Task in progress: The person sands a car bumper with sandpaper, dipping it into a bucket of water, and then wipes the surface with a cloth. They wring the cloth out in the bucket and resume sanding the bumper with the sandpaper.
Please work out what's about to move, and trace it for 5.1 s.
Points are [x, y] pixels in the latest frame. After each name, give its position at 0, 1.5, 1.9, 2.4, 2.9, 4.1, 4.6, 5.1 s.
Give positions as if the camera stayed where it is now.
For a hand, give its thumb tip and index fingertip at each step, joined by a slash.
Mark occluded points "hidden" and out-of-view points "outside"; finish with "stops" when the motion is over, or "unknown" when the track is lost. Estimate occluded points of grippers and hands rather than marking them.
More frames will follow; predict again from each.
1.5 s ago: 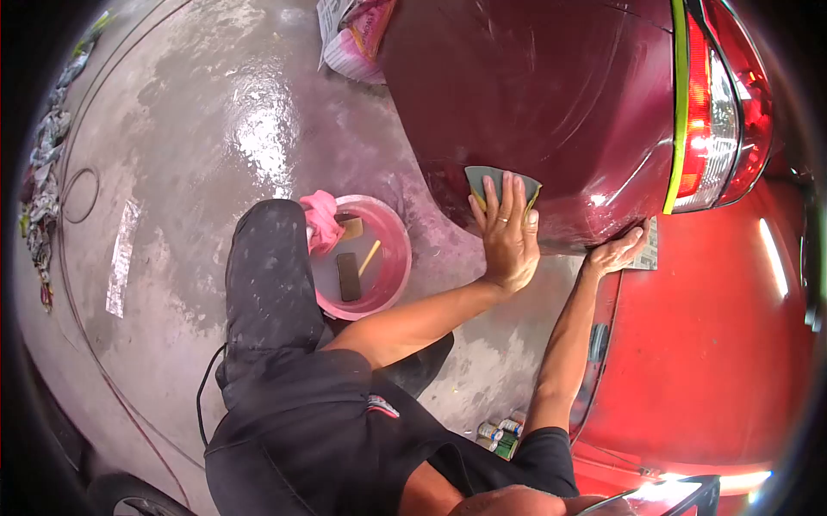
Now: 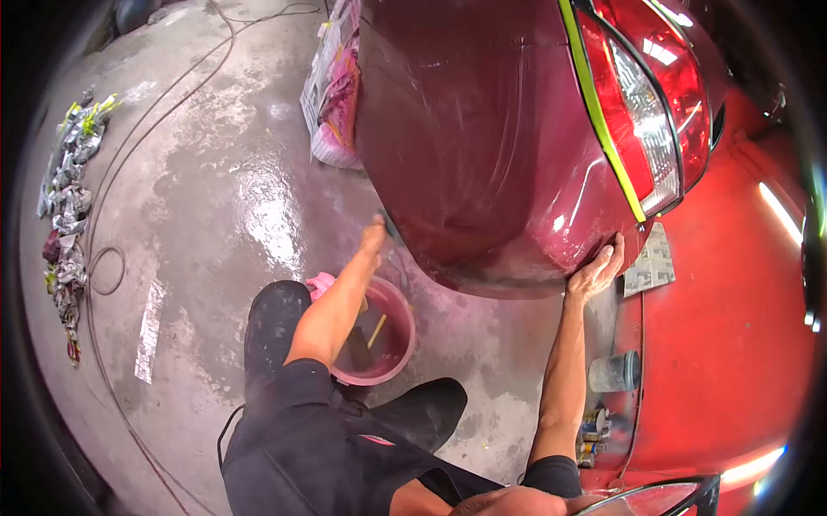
pink cloth: [320, 284] [374, 322] [395, 311] [384, 349] hidden [427, 334] [478, 339] [383, 294]
gray sandpaper sheet with yellow backing: [390, 228] hidden hidden [359, 323] stops
left hand: [379, 210]/[390, 216] [385, 326]/[383, 309] [398, 308]/[399, 304] [373, 370]/[372, 362] [368, 351]/[363, 344] [400, 316]/[408, 299] [401, 332]/[407, 320] [411, 285]/[420, 277]
right hand: [612, 246]/[620, 233] [379, 329]/[391, 302] [397, 312]/[410, 302] [376, 356]/[374, 347] [377, 342]/[383, 334] [441, 336]/[439, 325] [457, 344]/[460, 330] [404, 374]/[406, 358]

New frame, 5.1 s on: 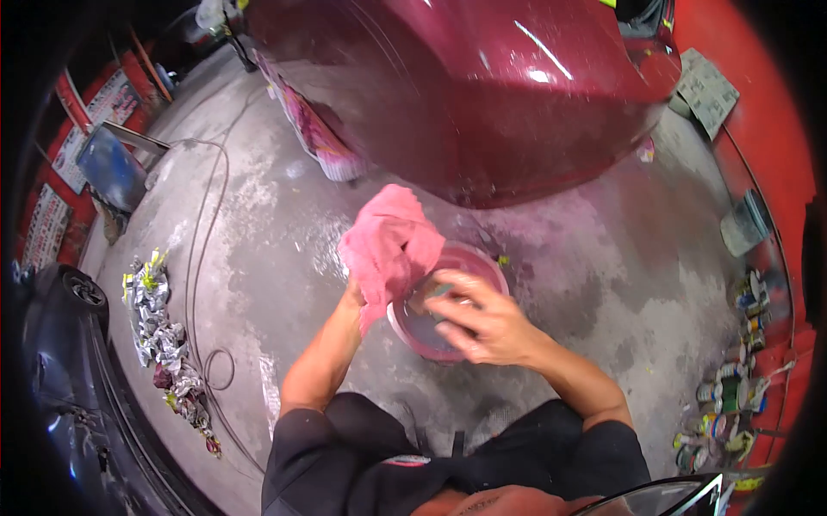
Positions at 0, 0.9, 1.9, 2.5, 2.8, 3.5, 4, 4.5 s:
pink cloth: [390, 245] [367, 34] [439, 153] [419, 174] [345, 149] [428, 168] [290, 81] [325, 15]
left hand: [407, 218]/[421, 208] [410, 7]/outside [496, 154]/[480, 137] [437, 156]/[422, 152] [347, 127]/[344, 132] [449, 154]/[421, 144] [285, 59]/[267, 63] outside
right hand: [456, 320]/[440, 299] [574, 33]/[595, 1] [573, 31]/[581, 6] [572, 25]/[582, 7] [578, 27]/[581, 8] [569, 32]/[580, 5] [583, 28]/[593, 11] [616, 28]/[620, 31]

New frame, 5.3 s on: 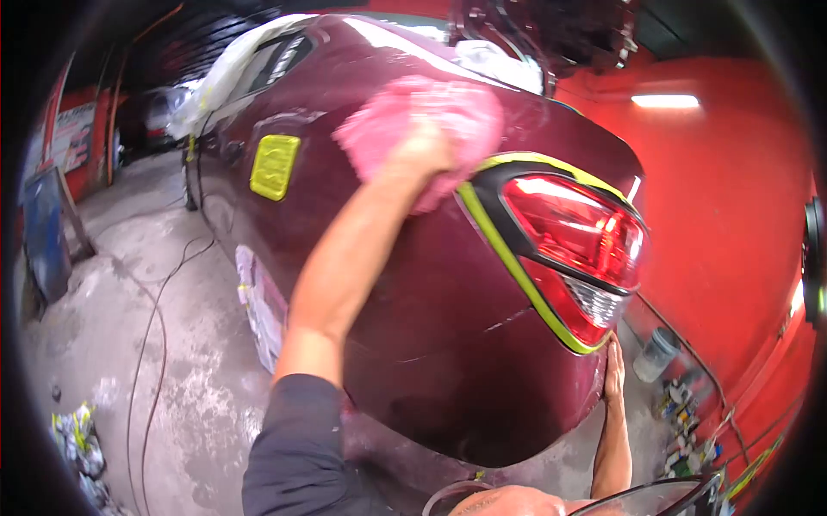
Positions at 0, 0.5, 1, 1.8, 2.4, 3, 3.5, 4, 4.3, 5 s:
pink cloth: [424, 132] [335, 144] [317, 194] [271, 244] [249, 236] [380, 291] [418, 396] [435, 412] [442, 433] outside
left hand: [443, 149]/[440, 134] [349, 102]/[343, 92] [333, 173]/[324, 144] [280, 233]/[277, 219] [247, 218]/[235, 211] [412, 298]/[396, 251] [453, 402]/[449, 371] [474, 422]/[477, 402] [480, 445]/[488, 428] outside
right hand: [616, 342]/[609, 330] [603, 368]/[606, 347] [601, 366]/[606, 346] unknown

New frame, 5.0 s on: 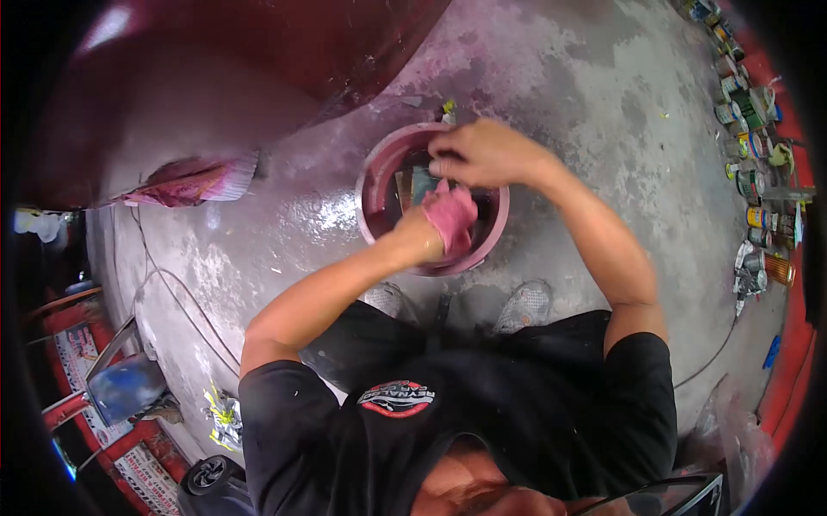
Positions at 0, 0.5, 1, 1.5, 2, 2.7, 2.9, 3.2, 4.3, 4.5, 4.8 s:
pink cloth: [451, 217] [475, 220] stops
gray sandpaper sheet with yellow backing: [424, 184] hidden hidden hidden [402, 194] [423, 224] hidden hidden [405, 173] [404, 176] [405, 182]
folded gray and yellow sandpaper: hidden hidden hidden [438, 162] [447, 162] [447, 167] [445, 161] [452, 164] [482, 178] [436, 159] hidden
dark sanding block: hidden hidden [445, 175] [466, 192] [468, 212] [440, 204] [459, 196] [460, 191] [467, 169] [464, 178] [459, 194]
left hand: [459, 214]/[459, 202] [404, 208]/[401, 205] [428, 208]/[426, 202] [426, 199]/[429, 190] [399, 184]/[398, 172] [388, 201]/[407, 204] [408, 183]/[412, 173] [432, 192]/[436, 180] [396, 176]/[395, 153] [390, 172]/[395, 151] [399, 176]/[401, 164]
right hand: [439, 164]/[438, 146] [441, 214]/[425, 190] [453, 190]/[443, 168] [447, 160]/[435, 151] [438, 148]/[430, 143] [435, 146]/[433, 142] [456, 163]/[440, 145] [453, 179]/[449, 165] [451, 161]/[444, 148] [448, 170]/[443, 159] [444, 174]/[446, 166]

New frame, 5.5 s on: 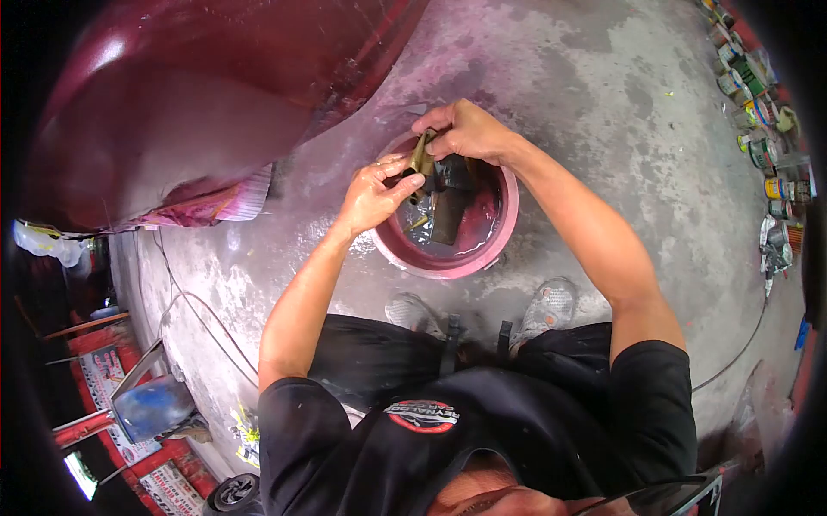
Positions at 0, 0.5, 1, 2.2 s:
gray sandpaper sheet with yellow backing: [421, 157] [429, 165] [429, 175] [423, 137]
left hand: [419, 174]/[417, 158] [386, 149]/[393, 152] [387, 144]/[396, 149] [393, 145]/[395, 138]
right hand: [433, 145]/[420, 131] [448, 144]/[430, 130] [451, 148]/[430, 141] [450, 102]/[442, 99]

